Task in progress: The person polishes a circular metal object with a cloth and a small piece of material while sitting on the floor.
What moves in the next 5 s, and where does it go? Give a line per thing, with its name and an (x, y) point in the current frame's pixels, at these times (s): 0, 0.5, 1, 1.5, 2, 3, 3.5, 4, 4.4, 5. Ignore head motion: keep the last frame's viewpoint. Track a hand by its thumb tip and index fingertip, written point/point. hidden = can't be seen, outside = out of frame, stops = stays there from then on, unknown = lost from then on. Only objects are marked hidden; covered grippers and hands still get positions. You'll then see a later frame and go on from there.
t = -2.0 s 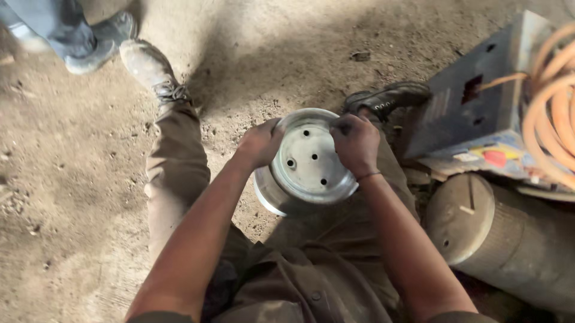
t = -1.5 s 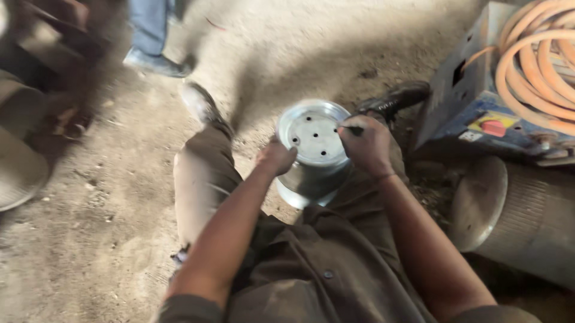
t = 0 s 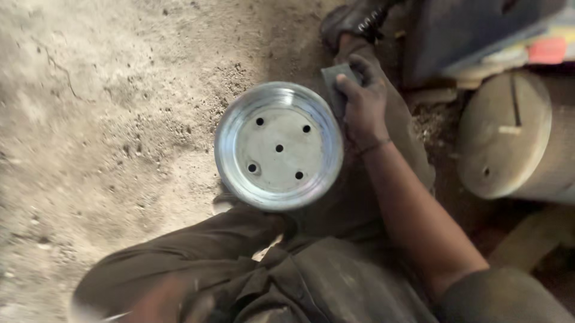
round metal vessel with five holes: (279, 148) (279, 148) (279, 148) (279, 148) (279, 148) (263, 143) stops
dark dotted cloth: hidden (165, 285) (222, 134) (250, 170) (150, 195) (213, 193) (211, 190) stops
small piece of sandpaper: (336, 83) (337, 80) (334, 86) (336, 89) (354, 81) (242, 89) (222, 95) (220, 111) (212, 117) (220, 107)
left hand: (208, 258)/(192, 252) (176, 257)/(163, 259) (325, 103)/(320, 88) (292, 111)/(302, 96) (147, 152)/(147, 154) (217, 166)/(206, 143) (214, 165)/(208, 144) stops
right hand: (342, 78)/(350, 57) (343, 76)/(350, 58) (339, 83)/(345, 68) (340, 86)/(347, 68) (359, 76)/(368, 58) (232, 94)/(234, 83) (216, 102)/(217, 93) (217, 106)/(215, 100) (212, 111)/(211, 102) (204, 106)/(206, 105)

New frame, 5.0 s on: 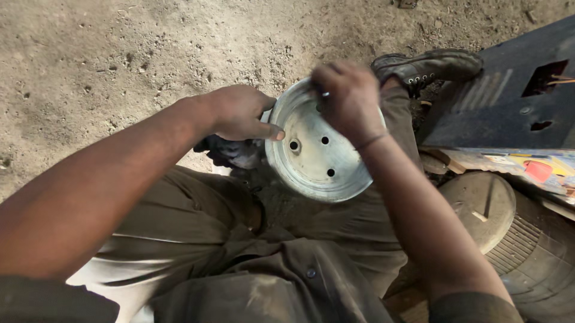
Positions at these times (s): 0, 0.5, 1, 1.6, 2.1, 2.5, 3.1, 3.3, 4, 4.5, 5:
round metal vessel with five holes: (323, 141) (323, 139) (322, 140) (322, 139) (324, 136) (326, 136) (334, 135) (336, 134) (346, 136) stops
dark dotted cloth: (230, 152) (229, 151) (230, 153) (225, 153) (226, 150) (226, 152) (230, 147) (230, 147) (238, 146) stops
small piece of sandpaper: (320, 94) (310, 95) (325, 91) (326, 88) (312, 91) (327, 86) (317, 90) (323, 89) (318, 92) (330, 85) (335, 83)
left hand: (280, 139)/(272, 117) (278, 139)/(270, 115) (279, 141)/(266, 114) (279, 138)/(270, 110) (280, 138)/(270, 111) (280, 137)/(271, 109) (282, 136)/(277, 103) (283, 136)/(277, 102) (287, 136)/(280, 104) stops
right hand: (306, 84)/(310, 85) (313, 88)/(313, 85) (315, 87)/(319, 86) (316, 85)/(325, 83) (311, 89)/(322, 81) (312, 88)/(323, 84) (312, 91)/(321, 87) (312, 90)/(324, 87) (319, 86)/(326, 85) (320, 82)/(331, 84) (315, 88)/(326, 88)

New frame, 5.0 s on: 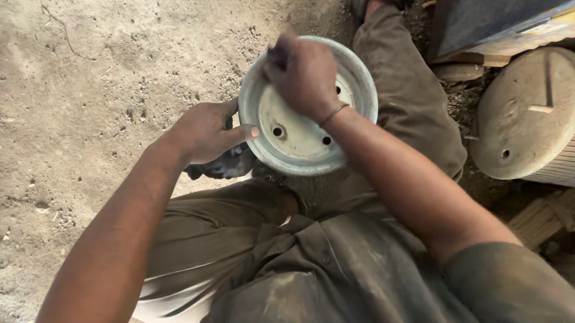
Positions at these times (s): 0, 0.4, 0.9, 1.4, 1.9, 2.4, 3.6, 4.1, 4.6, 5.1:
round metal vessel with five holes: (307, 108) (308, 109) (305, 111) (306, 109) (306, 110) (304, 113) (300, 114) stops
small piece of sandpaper: (278, 57) (265, 72) (272, 59) (264, 78) (264, 78) (293, 50) (278, 67) (274, 56) (278, 59) (266, 65)
right hand: (261, 74)/(272, 66) (257, 79)/(262, 72) (261, 74)/(268, 68) (261, 77)/(269, 71) (263, 75)/(271, 68) (283, 56)/(293, 48) (276, 73)/(283, 60) (274, 58)/(280, 49) (271, 58)/(273, 51) (269, 58)/(272, 54)

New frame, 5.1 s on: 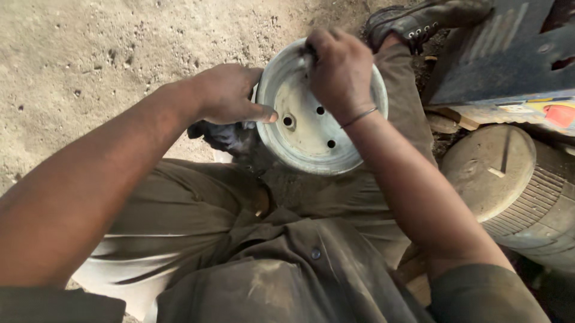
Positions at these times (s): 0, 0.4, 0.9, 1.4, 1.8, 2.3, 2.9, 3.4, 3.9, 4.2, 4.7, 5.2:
dark dotted cloth: (225, 136) (221, 138) (225, 136) (226, 137) (224, 137) (225, 137) (223, 137) (221, 135) (223, 137) (225, 116) (347, 74) (252, 137)
small piece of sandpaper: (311, 54) (319, 54) (302, 62) (323, 52) (304, 64) (321, 55) (316, 49) (293, 67) (331, 45) (408, 68) (418, 64) (415, 62)
left hand: (271, 120)/(260, 90) (271, 120)/(263, 89) (273, 121)/(264, 92) (273, 121)/(264, 89) (273, 121)/(264, 91) (274, 122)/(264, 86) (274, 121)/(268, 85) (274, 122)/(269, 87) (273, 122)/(265, 86) (260, 70)/(240, 30) (345, 80)/(345, 65) (255, 109)/(241, 98)
right hand: (317, 49)/(322, 46) (317, 50)/(320, 44) (309, 55)/(311, 50) (315, 52)/(315, 49) (310, 56)/(312, 53) (308, 60)/(313, 56) (302, 58)/(308, 52) (303, 62)/(304, 54) (327, 50)/(331, 45) (391, 56)/(396, 53) (406, 57)/(411, 58) (401, 57)/(406, 57)

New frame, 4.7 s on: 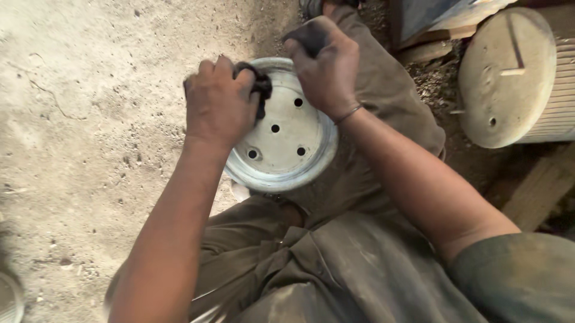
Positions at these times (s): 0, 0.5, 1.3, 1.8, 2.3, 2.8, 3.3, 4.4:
round metal vessel with five holes: (275, 127) (275, 127) (284, 128) (274, 127) (290, 131) (282, 131) (284, 127) (286, 124)
dark dotted cloth: (254, 88) (211, 186) (211, 163) (217, 194) (215, 160) (212, 173) (183, 141) (215, 159)
small piece of sandpaper: (307, 38) (309, 33) (346, 87) (308, 64) (341, 107) (327, 92) (310, 79) (235, 71)
left hand: (256, 94)/(247, 82) (195, 166)/(186, 161) (234, 122)/(222, 110) (235, 149)/(218, 139) (247, 134)/(226, 113) (236, 130)/(226, 122) (243, 110)/(229, 87) (240, 116)/(230, 88)
right hand: (291, 39)/(298, 37) (291, 40)/(297, 35) (334, 78)/(341, 78) (298, 61)/(301, 59) (326, 101)/(330, 101) (312, 87)/(316, 84) (301, 84)/(304, 76) (236, 76)/(233, 75)

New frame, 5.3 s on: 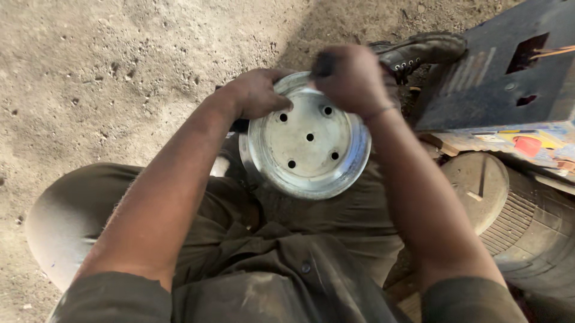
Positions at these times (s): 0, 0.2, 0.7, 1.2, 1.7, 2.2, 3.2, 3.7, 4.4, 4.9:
small piece of sandpaper: (323, 65) (310, 69) (306, 76) (302, 85) (316, 80) (291, 92) (290, 88) (291, 80) (289, 82) (283, 85)
left hand: (287, 107)/(292, 78) (283, 104)/(293, 76) (277, 75)/(290, 90) (280, 74)/(296, 83) (280, 71)/(290, 87) (280, 73)/(288, 90) (278, 75)/(285, 91) (277, 79)/(286, 92) stops
right hand: (308, 78)/(310, 76) (304, 76)/(307, 74) (296, 82)/(299, 81) (298, 90)/(305, 82) (297, 88)/(309, 88) (293, 93)/(302, 90) (285, 84)/(295, 65) (269, 91)/(273, 80) (266, 91)/(267, 86) (272, 82)/(274, 85)

